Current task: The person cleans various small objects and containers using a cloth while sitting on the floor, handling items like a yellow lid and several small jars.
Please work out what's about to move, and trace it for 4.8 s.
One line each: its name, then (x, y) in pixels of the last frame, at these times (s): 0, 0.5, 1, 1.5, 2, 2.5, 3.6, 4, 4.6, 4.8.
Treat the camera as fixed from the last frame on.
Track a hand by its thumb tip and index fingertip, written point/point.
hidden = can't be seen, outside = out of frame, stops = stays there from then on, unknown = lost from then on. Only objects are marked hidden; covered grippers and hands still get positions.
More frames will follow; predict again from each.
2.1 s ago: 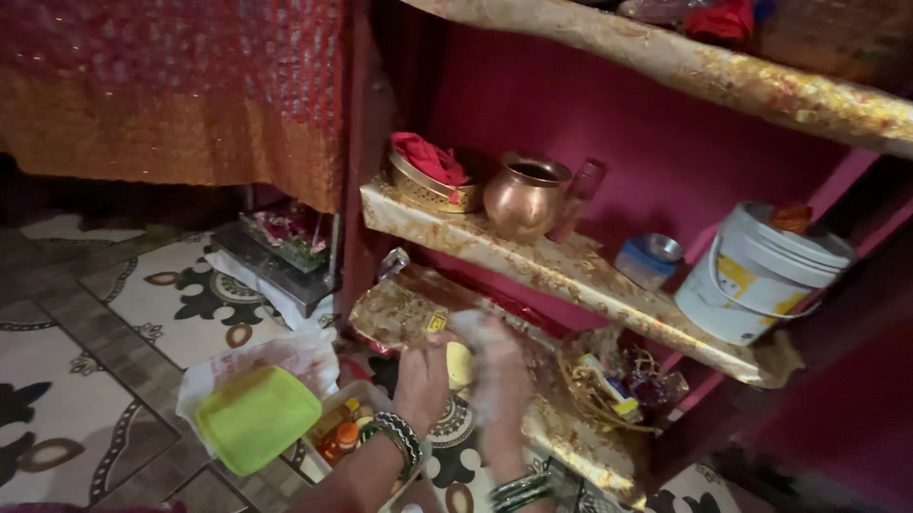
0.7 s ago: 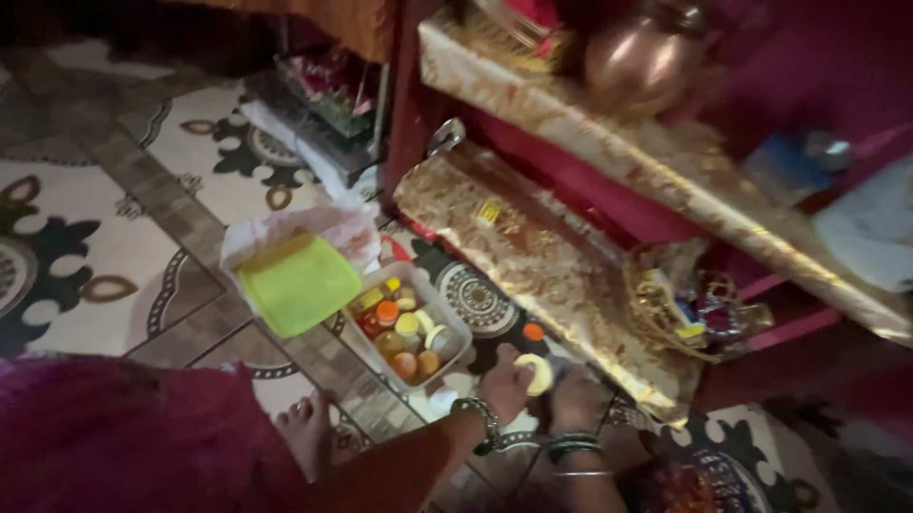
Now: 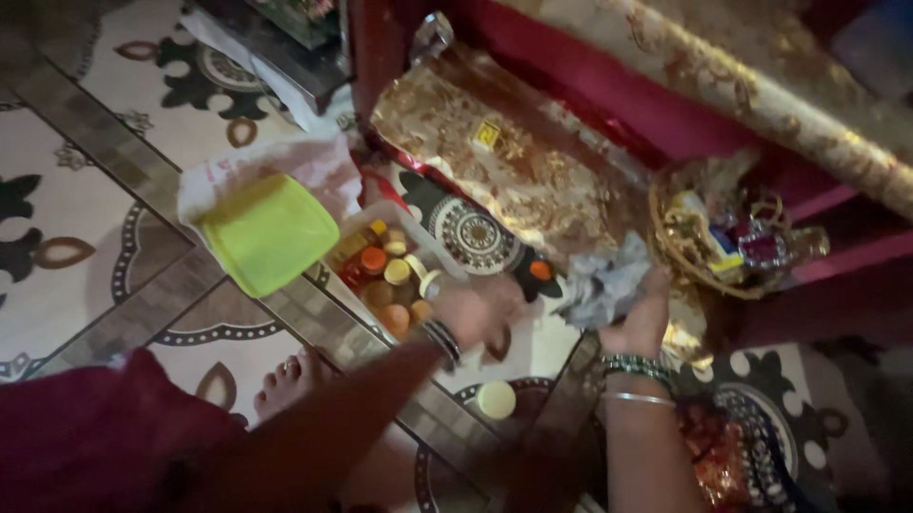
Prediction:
grey-white cloth: (602, 285) (566, 280) (575, 265) (563, 266) (574, 176) (573, 275) (820, 354) (794, 331) (867, 370) (753, 352)
small jar with cream lid: (437, 286) (454, 264) (474, 239) (590, 255) (536, 207) (575, 169) (715, 307) (770, 362) (773, 346) (777, 357)
left hand: (498, 311)/(509, 292) (446, 287)/(441, 264) (474, 257)/(469, 209) (567, 265)/(606, 204) (510, 186)/(526, 190) (472, 111)/(566, 128) (791, 398)/(804, 317) (748, 411)/(797, 318) (770, 400)/(798, 296) (737, 384)/(750, 326)
right hand: (663, 267)/(630, 249) (620, 249)/(593, 241) (631, 228)/(602, 230) (605, 202)/(559, 218) (585, 185)/(558, 176) (627, 200)/(578, 188) (821, 354)/(875, 284) (827, 334)/(739, 323) outside/(837, 342) (755, 350)/(827, 306)

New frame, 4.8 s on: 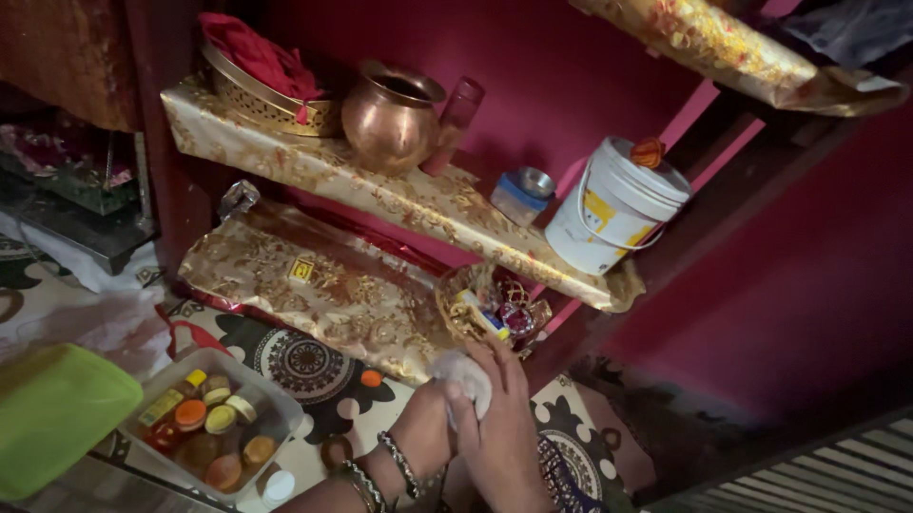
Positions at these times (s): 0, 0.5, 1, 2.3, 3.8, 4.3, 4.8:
grey-white cloth: (462, 382) (491, 424) (524, 381) (450, 446) (389, 458) (431, 363) (440, 347)
small jar with cream lid: (482, 381) (494, 395) (485, 382) (382, 489) (356, 478) stops
small jar with cream lid: (241, 409) (241, 409) (241, 409) (241, 409) hidden (369, 365) (444, 394)
left hand: (482, 409)/(481, 367) (498, 435)/(490, 365) (494, 395)/(486, 350) (369, 488)/(380, 456) (272, 422)/(283, 413) (364, 357)/(373, 345) (427, 369)/(438, 380)
right hand: (456, 380)/(494, 344) (517, 374)/(494, 370) (518, 381)/(503, 357) (477, 397)/(451, 399) (392, 431)/(400, 428) (445, 360)/(435, 359) (470, 343)/(458, 348)

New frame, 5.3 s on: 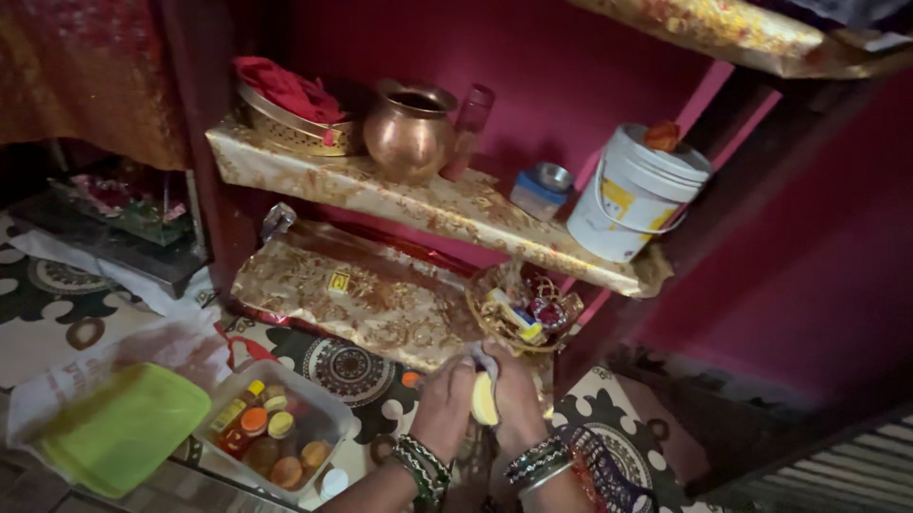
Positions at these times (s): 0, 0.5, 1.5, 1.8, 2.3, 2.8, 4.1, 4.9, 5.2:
grey-white cloth: (482, 361) (522, 334) (504, 347) (476, 339) (505, 332) (467, 366) (491, 444) (438, 447) (431, 448)
small jar with cream lid: (482, 398) (445, 353) (451, 334) (462, 363) (479, 367) (485, 381) (466, 401) (367, 468) (367, 468)
small white bottle with yellow cap: (281, 425) (281, 425) (281, 425) (281, 425) (281, 425) (281, 425) (281, 425) (281, 425) (295, 402)
left hand: (461, 372)/(473, 374) (422, 316)/(452, 358) (416, 310)/(436, 310) (474, 354)/(472, 348) (447, 339)/(466, 340) (482, 374)/(486, 366) (481, 429)/(467, 364) (382, 482)/(393, 430) (301, 417)/(295, 403)
right hand: (492, 344)/(467, 357) (517, 343)/(516, 329) (498, 352)/(498, 338) (497, 345)/(506, 319) (524, 349)/(506, 333) (511, 365)/(485, 361) (491, 388)/(478, 392) (441, 417)/(448, 431) (433, 419)/(441, 440)

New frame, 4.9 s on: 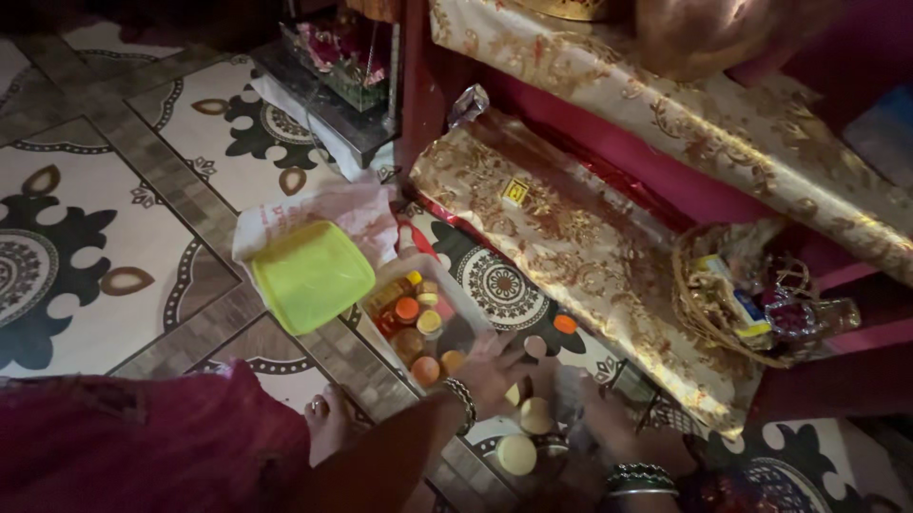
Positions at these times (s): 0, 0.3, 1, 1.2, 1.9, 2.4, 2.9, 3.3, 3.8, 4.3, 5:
grey-white cloth: (568, 399) (557, 395) (562, 297) (564, 205) (435, 252) (510, 227) (480, 306) (501, 276) (442, 294) (463, 235) (481, 238)
small white bottle with yellow cap: (429, 323) (449, 306) (497, 262) (523, 215) (468, 222) (423, 228) (472, 296) (458, 241) (399, 206) (453, 240) (482, 270)
left hand: (504, 413)/(527, 366) (437, 318)/(434, 302) (507, 279)/(491, 241) (526, 242)/(516, 188) (450, 285)/(439, 222) (452, 250)/(423, 198) (464, 325)/(467, 258) (471, 274)/(461, 197) (425, 236)/(397, 147) (467, 261)/(450, 205) (488, 285)/(484, 244)
right hand: (583, 371)/(582, 385) (570, 368)/(569, 390) (587, 278)/(568, 299) (604, 188)/(565, 185) (443, 276)/(457, 234) (530, 224)/(508, 209) (490, 239)/(470, 268) (547, 232)/(504, 244) (485, 272)/(481, 238) (465, 287)/(503, 203) (537, 249)/(490, 238)

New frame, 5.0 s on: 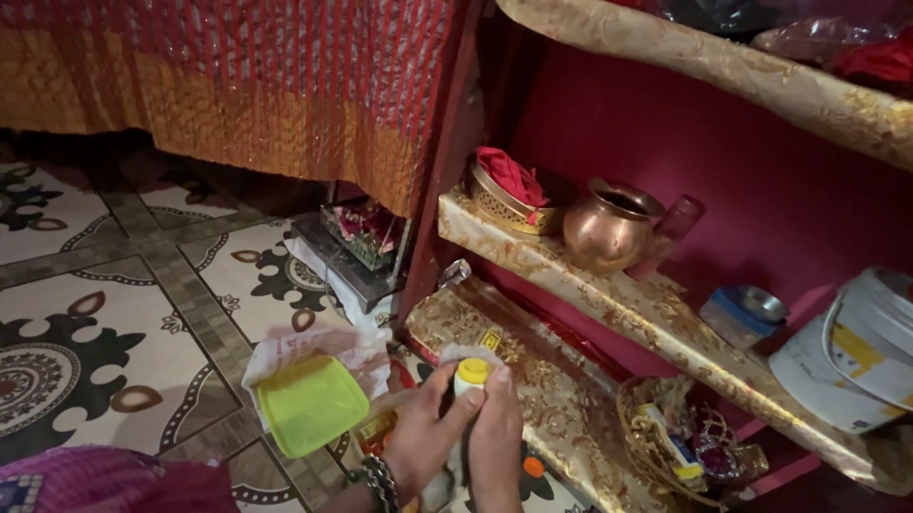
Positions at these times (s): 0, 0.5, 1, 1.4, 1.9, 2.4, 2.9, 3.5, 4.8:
grey-white cloth: (471, 359) (475, 354) (454, 424) (468, 396) (480, 375) (480, 371) (464, 372) (540, 377) (415, 395)
small white bottle with yellow cap: (471, 378) (479, 380) (434, 344) (445, 359) (445, 362) (454, 377) (459, 392) (465, 407) outside
left hand: (474, 390)/(473, 364) (472, 397)/(468, 354) (438, 369)/(428, 318) (453, 382)/(445, 328) (441, 380)/(443, 330) (441, 388)/(449, 339) (442, 386)/(450, 339) (466, 437)/(473, 382) (404, 369)/(416, 372)
right hand: (505, 367)/(477, 360) (516, 363)/(479, 369) (485, 382)/(460, 376) (488, 366)/(477, 359) (491, 366)/(490, 358) (471, 382)/(478, 361) (464, 387)/(472, 365) (562, 356)/(548, 353) (473, 424)/(471, 415)

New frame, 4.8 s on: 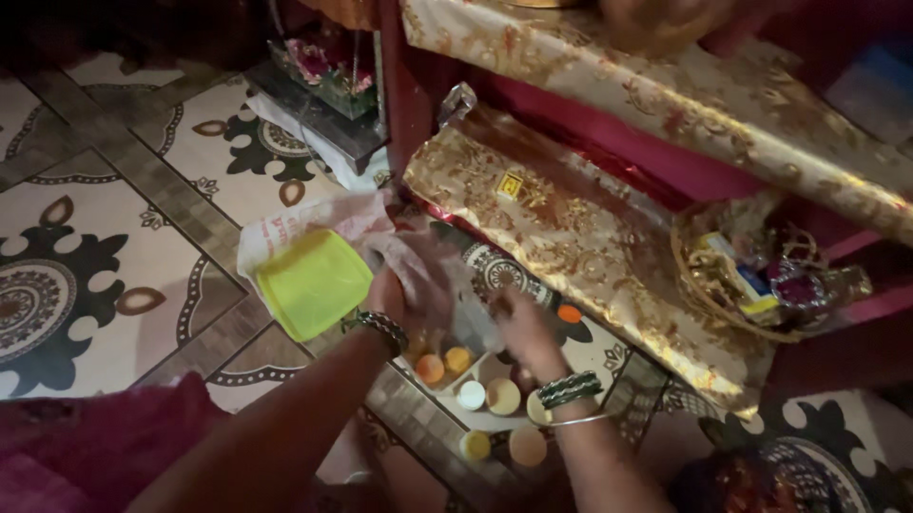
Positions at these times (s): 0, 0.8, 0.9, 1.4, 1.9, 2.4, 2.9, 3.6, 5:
grey-white cloth: (421, 278) (433, 257) (453, 256) (421, 209) (448, 232) (403, 221) (513, 226) (518, 227) (461, 202)
small jar with orange-yellow lid: (456, 359) (471, 239) (486, 213) (465, 212) (488, 217) (514, 221) hidden hidden (501, 242)
left hand: (402, 251)/(418, 252) (432, 249)/(434, 242) (454, 249)/(453, 223) (422, 200)/(433, 177) (440, 202)/(473, 194) (439, 196)/(415, 159) (516, 247)/(501, 203) (506, 241)/(506, 199) (445, 220)/(469, 216)
right hand: (491, 304)/(489, 293) (475, 255)/(479, 224) (483, 225)/(492, 204) (481, 222)/(481, 196) (541, 208)/(499, 167) (491, 235)/(506, 196) (474, 274)/(490, 224) (474, 262)/(478, 216) (541, 230)/(516, 229)

